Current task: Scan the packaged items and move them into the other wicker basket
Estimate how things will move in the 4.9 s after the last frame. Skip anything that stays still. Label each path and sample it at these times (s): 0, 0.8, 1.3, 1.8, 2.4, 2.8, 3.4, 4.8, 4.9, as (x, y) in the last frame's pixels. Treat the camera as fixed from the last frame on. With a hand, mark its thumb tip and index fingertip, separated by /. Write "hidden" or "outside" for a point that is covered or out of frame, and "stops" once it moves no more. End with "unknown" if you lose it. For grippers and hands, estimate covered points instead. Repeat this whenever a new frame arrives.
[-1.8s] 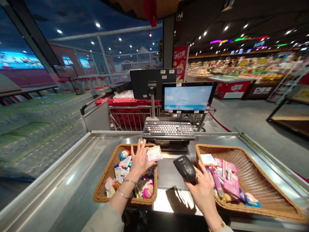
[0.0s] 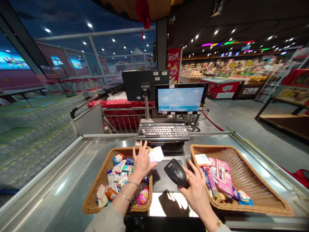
black handheld barcode scanner: (176, 172) (184, 169) (204, 168) (224, 169) (256, 174) (260, 174) (235, 163) (178, 160) (176, 161)
small pale pink packet: (156, 155) (160, 153) (171, 152) (186, 154) (211, 164) (216, 171) (213, 185) stops
left hand: (155, 162)/(151, 151) (160, 160)/(155, 149) (171, 159)/(167, 146) (184, 161)/(183, 146) (206, 172)/(210, 155) (214, 178)/(217, 161) (202, 169)/(201, 155) (122, 189)/(129, 175) (119, 192)/(128, 180)
right hand: (181, 182)/(177, 177) (187, 179)/(184, 172) (203, 176)/(204, 170) (221, 177)/(223, 172) (251, 179)/(252, 178) (255, 179)/(257, 181) (231, 167)/(233, 170) (176, 167)/(178, 164) (175, 168)/(177, 164)

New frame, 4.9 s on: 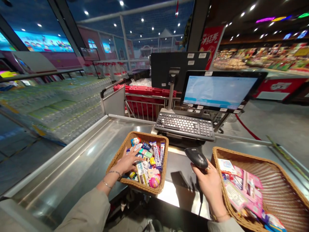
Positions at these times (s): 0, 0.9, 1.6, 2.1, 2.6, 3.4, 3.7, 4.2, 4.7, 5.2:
black handheld barcode scanner: (196, 159) (197, 160) (196, 159) (198, 161) (196, 158) (194, 159) (192, 160) (188, 161) (186, 162) (186, 162)
long white, yellow and brown box: (142, 173) (142, 173) (142, 170) (142, 170) (139, 153) (163, 148) (168, 148) (171, 149) stops
left hand: (134, 169)/(143, 161) (138, 167)/(144, 158) (138, 168)/(143, 160) (135, 168)/(140, 162) (132, 153)/(134, 147) (155, 150)/(156, 143) (159, 150)/(161, 143) (163, 149)/(166, 143) unknown
right hand: (194, 165)/(196, 161) (193, 166)/(196, 165) (193, 165)/(195, 163) (195, 166)/(197, 164) (194, 165)/(196, 163) (193, 168)/(193, 162) (192, 169)/(191, 164) (192, 172)/(188, 165) (191, 173)/(186, 168) (191, 174)/(186, 169)

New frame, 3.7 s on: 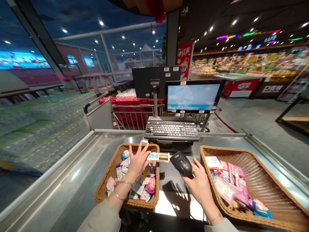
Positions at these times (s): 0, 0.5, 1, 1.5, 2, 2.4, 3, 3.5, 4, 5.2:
black handheld barcode scanner: (182, 164) (178, 165) (176, 167) (176, 168) (179, 166) (190, 162) (208, 165) (226, 170) (245, 176) (278, 187)
long white, yellow and brown box: (158, 157) (161, 156) (162, 156) (163, 155) (164, 155) (169, 156) (181, 158) (193, 161) (206, 168) (215, 176)
right hand: (183, 173)/(181, 169) (182, 176)/(178, 170) (182, 178)/(177, 173) (182, 178)/(177, 174) (184, 177)/(179, 171) (191, 173)/(189, 167) (208, 173)/(207, 170) (224, 177)/(225, 173) (244, 182)/(244, 182) (273, 191)/(272, 192)

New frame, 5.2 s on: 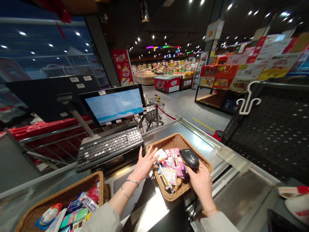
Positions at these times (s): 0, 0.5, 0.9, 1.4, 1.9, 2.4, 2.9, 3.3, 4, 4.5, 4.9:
black handheld barcode scanner: (189, 159) (167, 160) (153, 167) (133, 177) (126, 186) (125, 187) (127, 186) (130, 184) (130, 185) (129, 185) (123, 191)
long white and blue candy pack: hidden outside outside outside outside outside outside outside (57, 222) (70, 209) (76, 203)
left hand: (158, 166)/(160, 157) (138, 179)/(138, 166) (117, 196)/(116, 182) (87, 224)/(87, 209) outside/(70, 230) outside outside outside (64, 222)/(66, 214) (77, 208)/(78, 203) (84, 203)/(85, 197)
right hand: (187, 164)/(189, 163) (165, 167)/(168, 164) unknown

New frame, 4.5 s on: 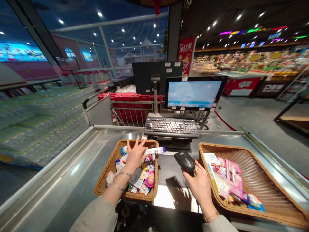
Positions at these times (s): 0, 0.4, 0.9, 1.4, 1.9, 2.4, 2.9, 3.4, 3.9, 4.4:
black handheld barcode scanner: (185, 162) (181, 163) (178, 165) (178, 165) (179, 165) (193, 164) (206, 165) (218, 168) (236, 173) (252, 176)
long white and blue candy pack: (154, 151) (160, 150) (163, 150) (163, 150) (164, 149) (174, 149) (185, 150) (193, 154) (207, 163) (219, 171)
left hand: (147, 153)/(148, 151) (152, 153)/(153, 150) (154, 153)/(156, 151) (154, 153)/(156, 150) (156, 152)/(157, 150) (164, 151)/(166, 148) (173, 150)/(175, 147) (180, 150)/(184, 148) (192, 155)/(197, 153) (205, 159)/(212, 159)
right hand: (184, 170)/(186, 166) (183, 173)/(181, 168) (181, 175)/(178, 171) (181, 175)/(178, 171) (182, 176)/(179, 173) (195, 173)/(192, 168) (208, 176)/(205, 169) (217, 176)/(216, 170) (234, 181)/(233, 176) (251, 184)/(248, 181)

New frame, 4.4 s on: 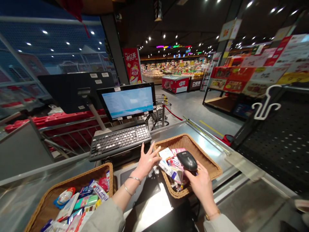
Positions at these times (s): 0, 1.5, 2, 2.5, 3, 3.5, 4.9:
black handheld barcode scanner: (187, 161) (189, 160) (161, 163) (146, 171) (128, 181) (127, 184) (123, 187)
long white and blue candy pack: (168, 169) (179, 171) stops
small white box with red edge: hidden hidden hidden hidden outside outside (78, 209)
left hand: (158, 162)/(162, 159) (157, 164)/(162, 154) (133, 177)/(135, 165) (105, 198)/(107, 183) (73, 231)/(80, 209) outside/(83, 212) (74, 227)/(68, 201)
right hand: (186, 169)/(187, 166) (187, 166)/(189, 165) (160, 170)/(163, 167) unknown

